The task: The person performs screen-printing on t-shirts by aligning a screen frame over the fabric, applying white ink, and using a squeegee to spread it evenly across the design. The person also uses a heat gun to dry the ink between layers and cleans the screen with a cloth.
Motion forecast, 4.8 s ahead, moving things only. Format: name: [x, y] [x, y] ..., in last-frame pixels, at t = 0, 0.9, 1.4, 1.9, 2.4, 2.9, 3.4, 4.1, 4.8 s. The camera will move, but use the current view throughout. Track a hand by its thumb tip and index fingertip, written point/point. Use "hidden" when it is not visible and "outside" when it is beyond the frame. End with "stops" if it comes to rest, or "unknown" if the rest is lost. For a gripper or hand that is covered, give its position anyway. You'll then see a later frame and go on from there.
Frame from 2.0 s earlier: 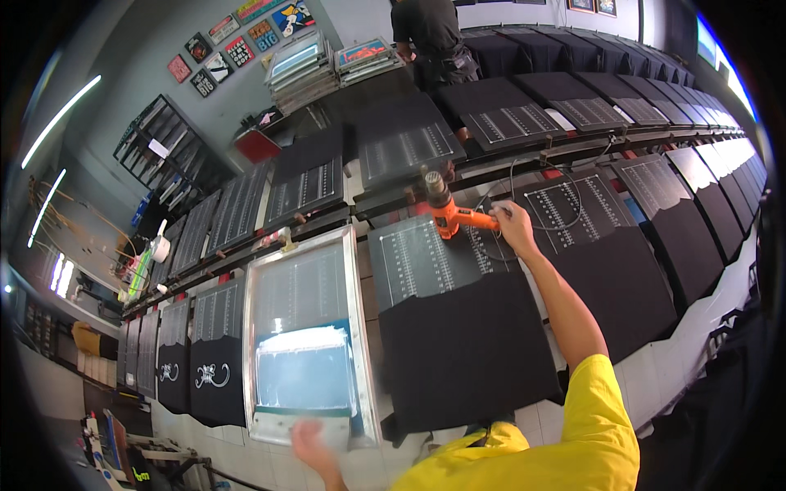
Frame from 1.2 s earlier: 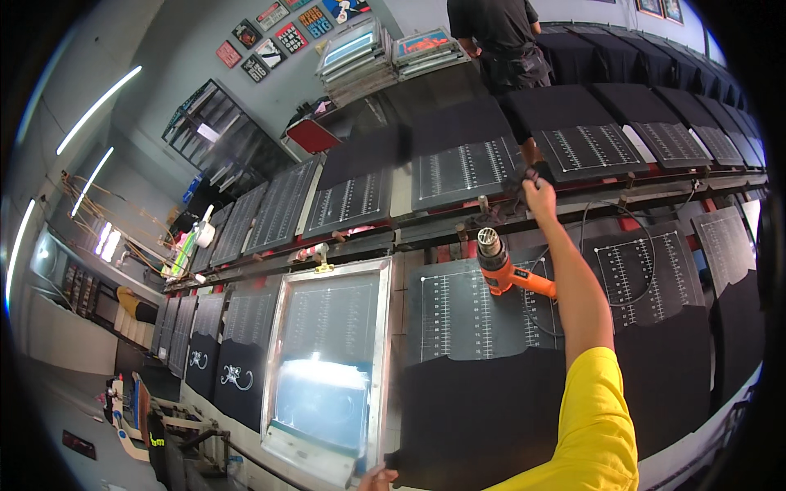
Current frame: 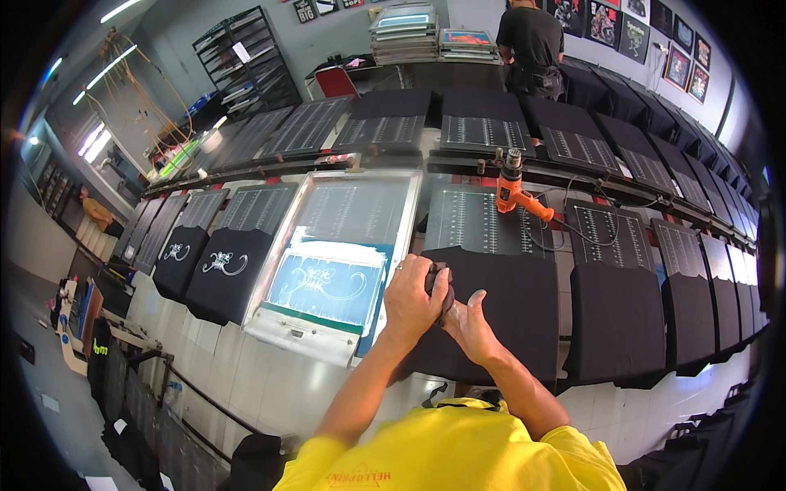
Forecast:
dark wiping cloth: [440, 290] [461, 299] [438, 281] [454, 313] [453, 304] [452, 295] [472, 286] [458, 316] [460, 315]
left hand: [446, 271]/[431, 271] [475, 287]/[465, 293] [438, 264]/[434, 279] [470, 299]/[453, 307] [464, 304]/[460, 307] [448, 282]/[451, 284] [468, 340]/[464, 280] [461, 330]/[426, 259] [458, 324]/[456, 265]
right hand: [485, 287]/[427, 290] [447, 311]/[453, 260] [444, 326]/[435, 285] [443, 321]/[435, 287] [481, 282]/[438, 276] [458, 303]/[448, 278] [463, 286]/[472, 273] [464, 320]/[454, 307] [449, 322]/[447, 309]

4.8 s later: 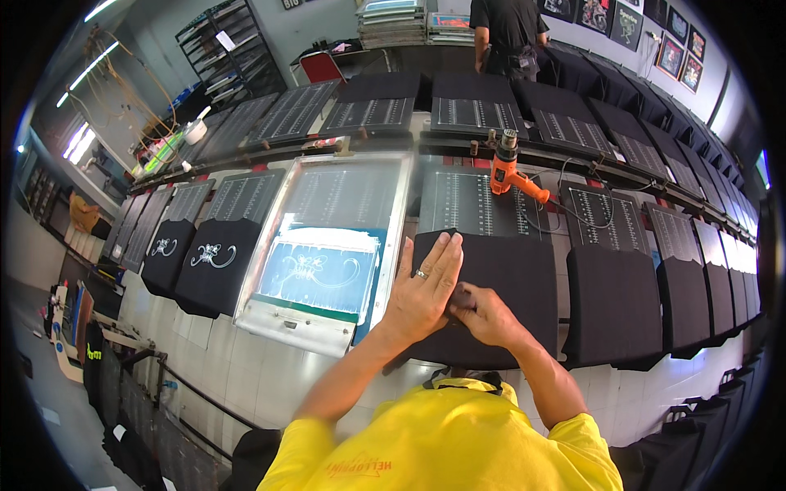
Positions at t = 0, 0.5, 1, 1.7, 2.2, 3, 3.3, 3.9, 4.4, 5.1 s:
orange heat gun: [506, 176] [506, 176] [506, 176] [506, 176] [505, 171] [490, 112] [490, 115] [495, 111] stops
dark wiping cloth: [461, 300] [457, 277] [471, 279] [427, 316] [420, 333] [404, 347] [404, 346] [405, 338] [414, 334] [411, 340]
left hand: [459, 309]/[458, 247] [456, 278]/[450, 273] [468, 276]/[459, 283] [424, 306]/[417, 315] [412, 320]/[409, 331] [395, 340]/[398, 347] [399, 339]/[401, 348] [396, 330]/[401, 337] [405, 323]/[409, 334] [402, 328]/[407, 334]
right hand: [451, 307]/[447, 294] [474, 272]/[436, 270] [473, 263]/[440, 252] [526, 208]/[541, 186] [525, 197]/[530, 186] [506, 130]/[512, 128] [505, 132]/[510, 127] [515, 130]/[523, 120] [538, 239]/[546, 234] [561, 188]/[566, 194]

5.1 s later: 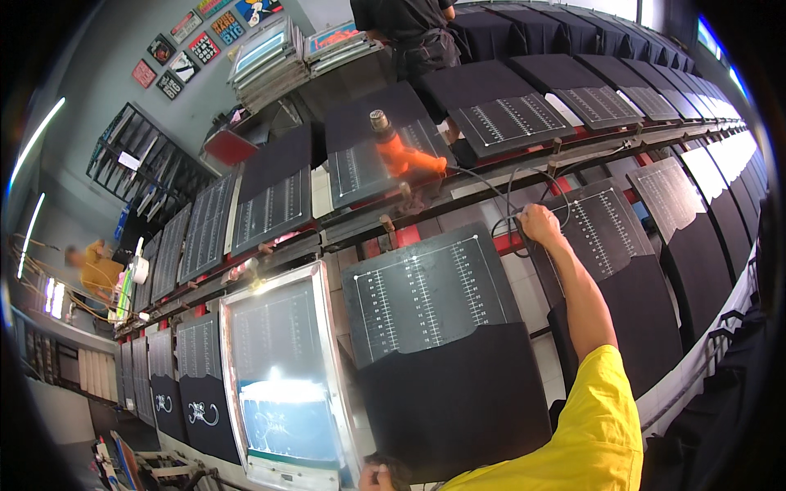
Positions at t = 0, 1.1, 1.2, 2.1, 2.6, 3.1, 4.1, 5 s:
dark wiping cloth: [392, 471] [401, 465] [402, 464] [402, 455] [412, 462] [408, 450] outside outside
left hand: [378, 465]/[387, 465] [390, 461]/[395, 464] [393, 461]/[398, 463] [399, 455]/[401, 459] [399, 451]/[405, 454] [395, 442]/[397, 442] outside outside
right hand: [518, 214]/[527, 217] [510, 106]/[515, 105] [511, 107]/[515, 104] [480, 127]/[488, 126] [520, 180]/[532, 157] [427, 457]/[416, 433] outside outside

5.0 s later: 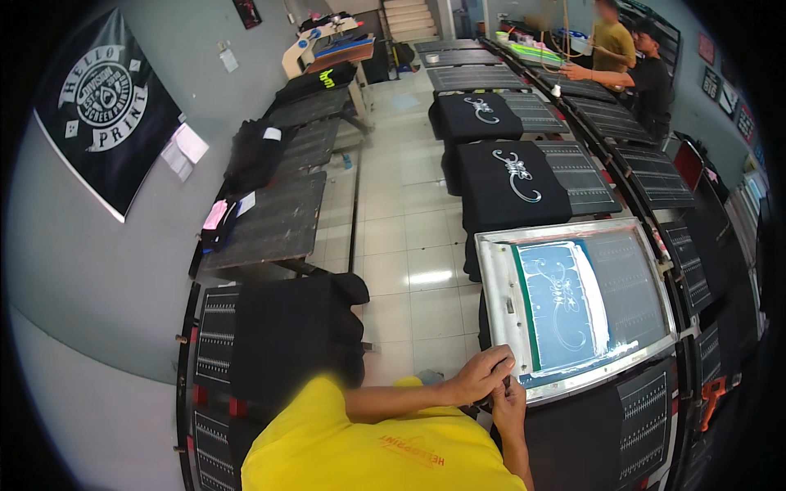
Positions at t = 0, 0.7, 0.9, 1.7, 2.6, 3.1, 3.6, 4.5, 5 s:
dark wiping cloth: [505, 379] [303, 243] hidden hidden hidden hidden hidden hidden hidden
aluminium screen-printing frame: [582, 303] [579, 303] [585, 302] [578, 312] [571, 316] [573, 317] [575, 318] [581, 324] [586, 412]
left hand: [510, 360]/[505, 369] [298, 229]/[302, 233] [243, 213]/[236, 228] [495, 233]/[498, 235] [509, 237]/[503, 240] [510, 236]/[502, 241] [510, 236]/[502, 239] [509, 233]/[502, 238] [524, 335]/[519, 335]
right hand: [494, 379]/[487, 382] [515, 354]/[508, 353] [516, 346]/[513, 344] [533, 415]/[545, 414] [540, 410]/[546, 408] [542, 410]/[546, 408] [542, 412]/[547, 408] [541, 423]/[547, 420] outside

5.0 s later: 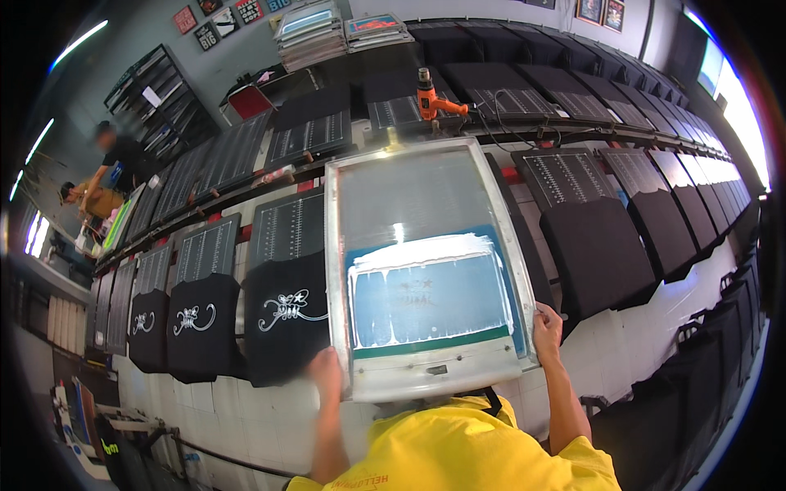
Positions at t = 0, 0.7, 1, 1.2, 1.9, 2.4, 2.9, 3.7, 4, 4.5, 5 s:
aluminium screen-printing frame: [425, 260] [459, 258] [460, 254] stops
left hand: [328, 348]/[331, 349] [371, 343]/[374, 346] [376, 336]/[378, 341] [377, 336]/[379, 339] [381, 332]/[384, 336] [381, 330]/[383, 337] [379, 331]/[382, 337] stops
right hand: [534, 312]/[533, 304] [559, 301]/[556, 294] [562, 295]/[559, 289] [563, 294]/[559, 288] [564, 288]/[561, 282] [564, 286]/[560, 280] [562, 287]/[559, 281] [559, 287]/[555, 284] [560, 286]/[556, 282] [558, 287]/[554, 286] [557, 286]/[559, 274]

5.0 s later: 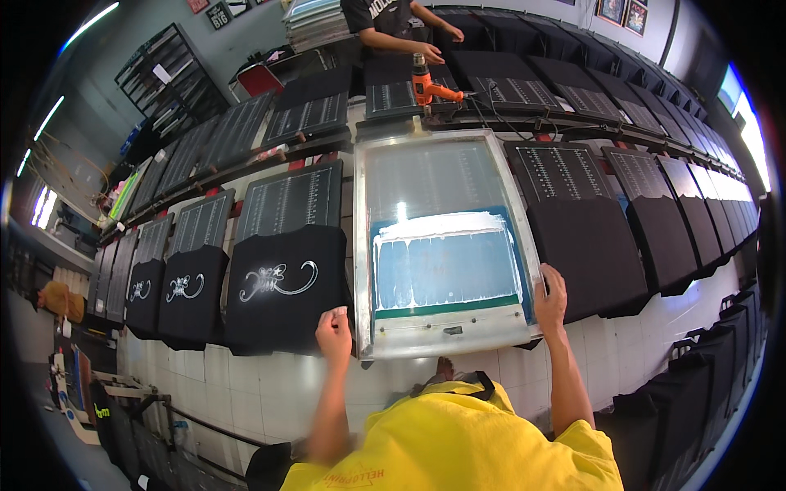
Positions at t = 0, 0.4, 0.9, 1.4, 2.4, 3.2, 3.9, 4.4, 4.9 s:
metal squeegee with green blade: [450, 327] [448, 327] [451, 319] [452, 262] [446, 235] [457, 322] [454, 329] stops
left hand: [344, 310]/[348, 316] [432, 367]/[439, 374] [440, 345]/[453, 357] [456, 351]/[465, 366] [455, 353]/[455, 375] [456, 354]/[457, 370] [438, 367]/[443, 372] [354, 325]/[351, 321] [354, 325]/[352, 324]
right hand: [537, 282]/[540, 270] [484, 348]/[468, 326] [480, 328]/[472, 313] [476, 272]/[474, 259] [468, 240]/[466, 230] [480, 336]/[477, 326] [505, 315]/[512, 296] [545, 289]/[542, 282] [544, 288]/[541, 283]

